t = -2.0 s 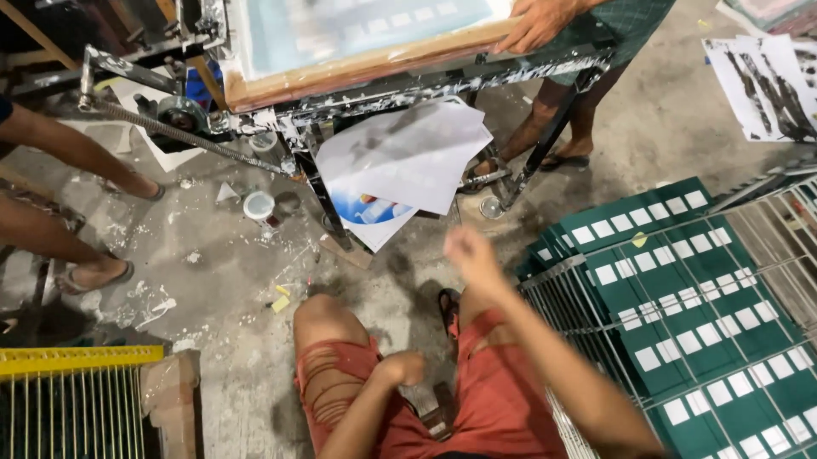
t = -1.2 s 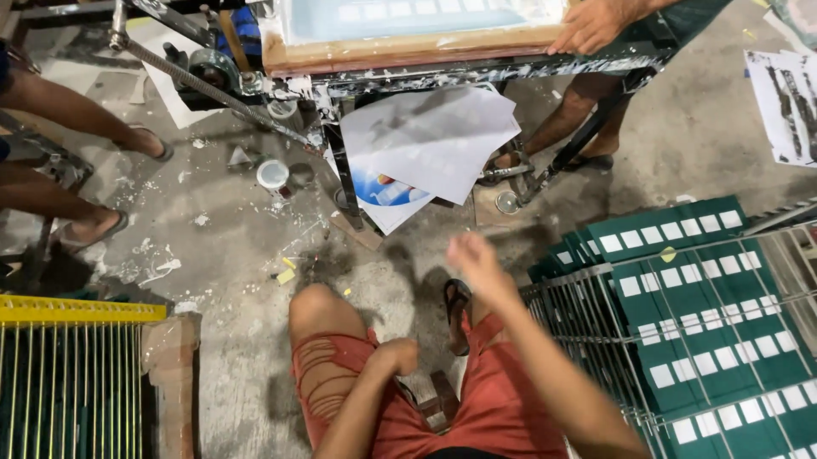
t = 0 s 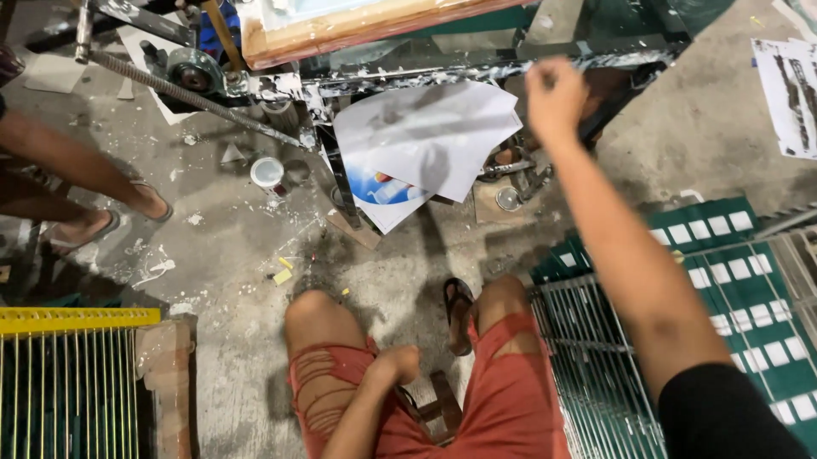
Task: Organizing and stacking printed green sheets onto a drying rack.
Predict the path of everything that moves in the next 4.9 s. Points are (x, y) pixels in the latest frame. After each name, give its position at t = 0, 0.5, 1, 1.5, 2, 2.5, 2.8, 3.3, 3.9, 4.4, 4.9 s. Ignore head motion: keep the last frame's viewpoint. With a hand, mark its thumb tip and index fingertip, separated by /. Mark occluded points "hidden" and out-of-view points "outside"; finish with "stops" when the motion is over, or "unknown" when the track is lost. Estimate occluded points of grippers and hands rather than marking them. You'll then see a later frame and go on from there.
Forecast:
green sheet with white squares: (440, 28) (423, 17) (451, 47) (517, 325) (552, 363) (554, 362) (542, 347) (533, 333) (574, 317) (772, 312) (751, 312)
left hand: (406, 370)/(413, 366) (411, 368)/(416, 367) (417, 359)/(424, 349) (372, 297)/(392, 307) (403, 353)/(421, 341) (422, 384)/(432, 351) (417, 375)/(430, 348) (421, 373)/(433, 343) (407, 358)/(417, 325) (398, 368)/(419, 355) (393, 370)/(413, 359)
right hand: (530, 74)/(535, 73) (520, 4)/(530, 7) (611, 38)/(643, 19) (686, 340)/(680, 319) (703, 360)/(707, 351) (702, 339)/(711, 340) (687, 361)/(668, 359) (621, 421)/(614, 394) (654, 413)/(643, 395) (784, 395)/(780, 383) (775, 389)/(771, 382)

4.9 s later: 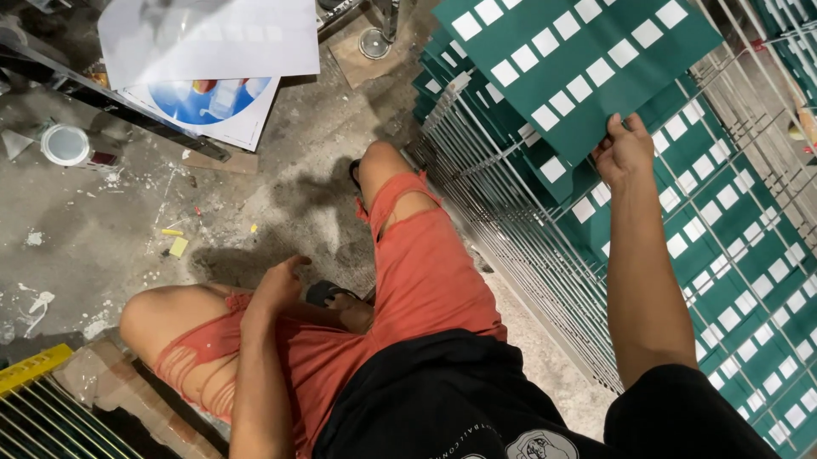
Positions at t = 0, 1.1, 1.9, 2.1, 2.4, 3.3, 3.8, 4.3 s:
green sheet with white squares: (574, 45) (545, 49) stops
left hand: (291, 278)/(308, 259) (287, 280)/(302, 259) (295, 283)/(306, 267) (295, 283)/(306, 270) (298, 280)/(309, 263) (328, 246)/(337, 227) unknown
right hand: (614, 112)/(610, 108) (582, 124)/(627, 105) (317, 257)/(317, 240) stops

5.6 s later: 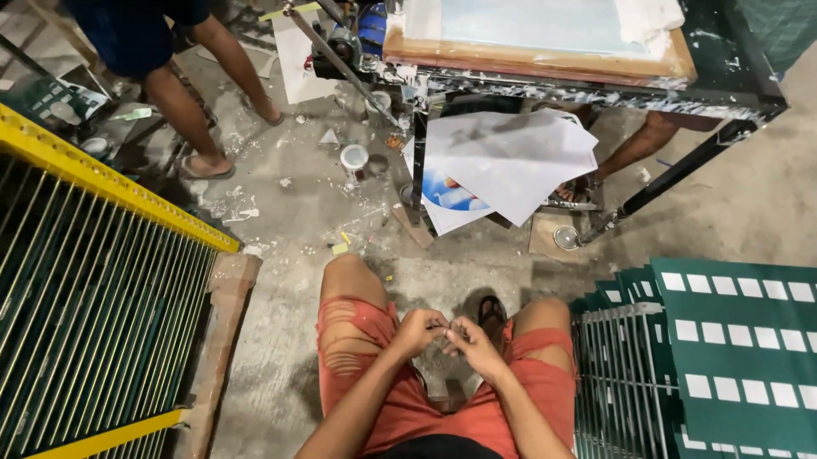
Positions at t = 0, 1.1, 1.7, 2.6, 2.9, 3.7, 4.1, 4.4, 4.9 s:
left hand: (446, 332)/(446, 327) (449, 330)/(452, 332) (445, 327)/(442, 336) (438, 365)/(430, 352) stops
right hand: (449, 331)/(449, 334) (483, 310)/(472, 321) (454, 327)/(451, 341) (449, 334)/(458, 349) (452, 334)/(457, 347) stops

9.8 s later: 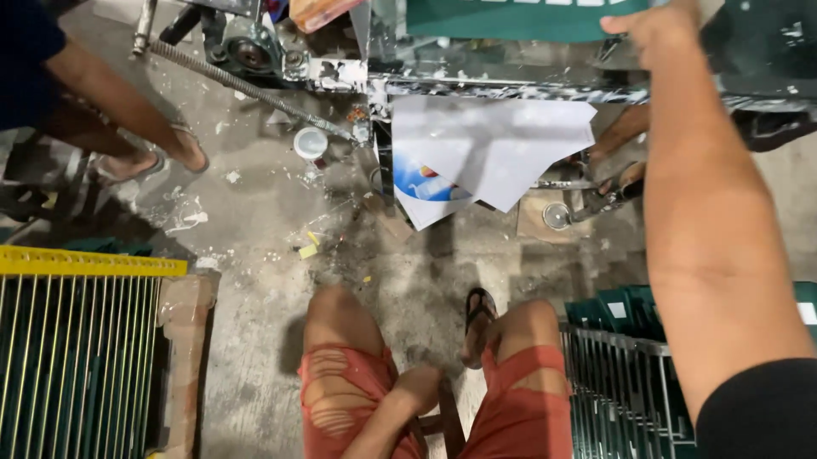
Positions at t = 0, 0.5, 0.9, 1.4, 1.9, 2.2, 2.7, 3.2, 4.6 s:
green sheet with white squares: (517, 15) (539, 119) (564, 236) (554, 407) (550, 413) (546, 390) (529, 371) outside outside
left hand: (434, 388)/(440, 378) (431, 389)/(436, 380) (412, 351)/(423, 342) (407, 350)/(434, 353) (447, 392)/(458, 364) (440, 391)/(458, 359) (441, 382)/(460, 357) (410, 359)/(426, 330) (392, 329)/(400, 316)

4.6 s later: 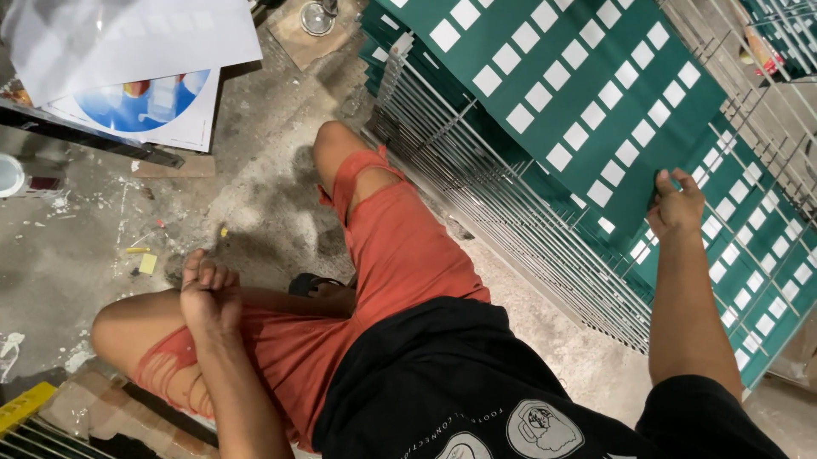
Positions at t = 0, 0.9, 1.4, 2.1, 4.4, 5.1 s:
left hand: (207, 266)/(198, 252) (206, 264)/(197, 252) (215, 268)/(199, 250) (217, 268)/(201, 248) (263, 263)/(262, 234) (130, 274)/(184, 236)
right hand: (662, 172)/(670, 169) (664, 165)/(665, 164) (663, 177)/(674, 172) (658, 186)/(672, 177) outside (375, 20)/(373, 18)

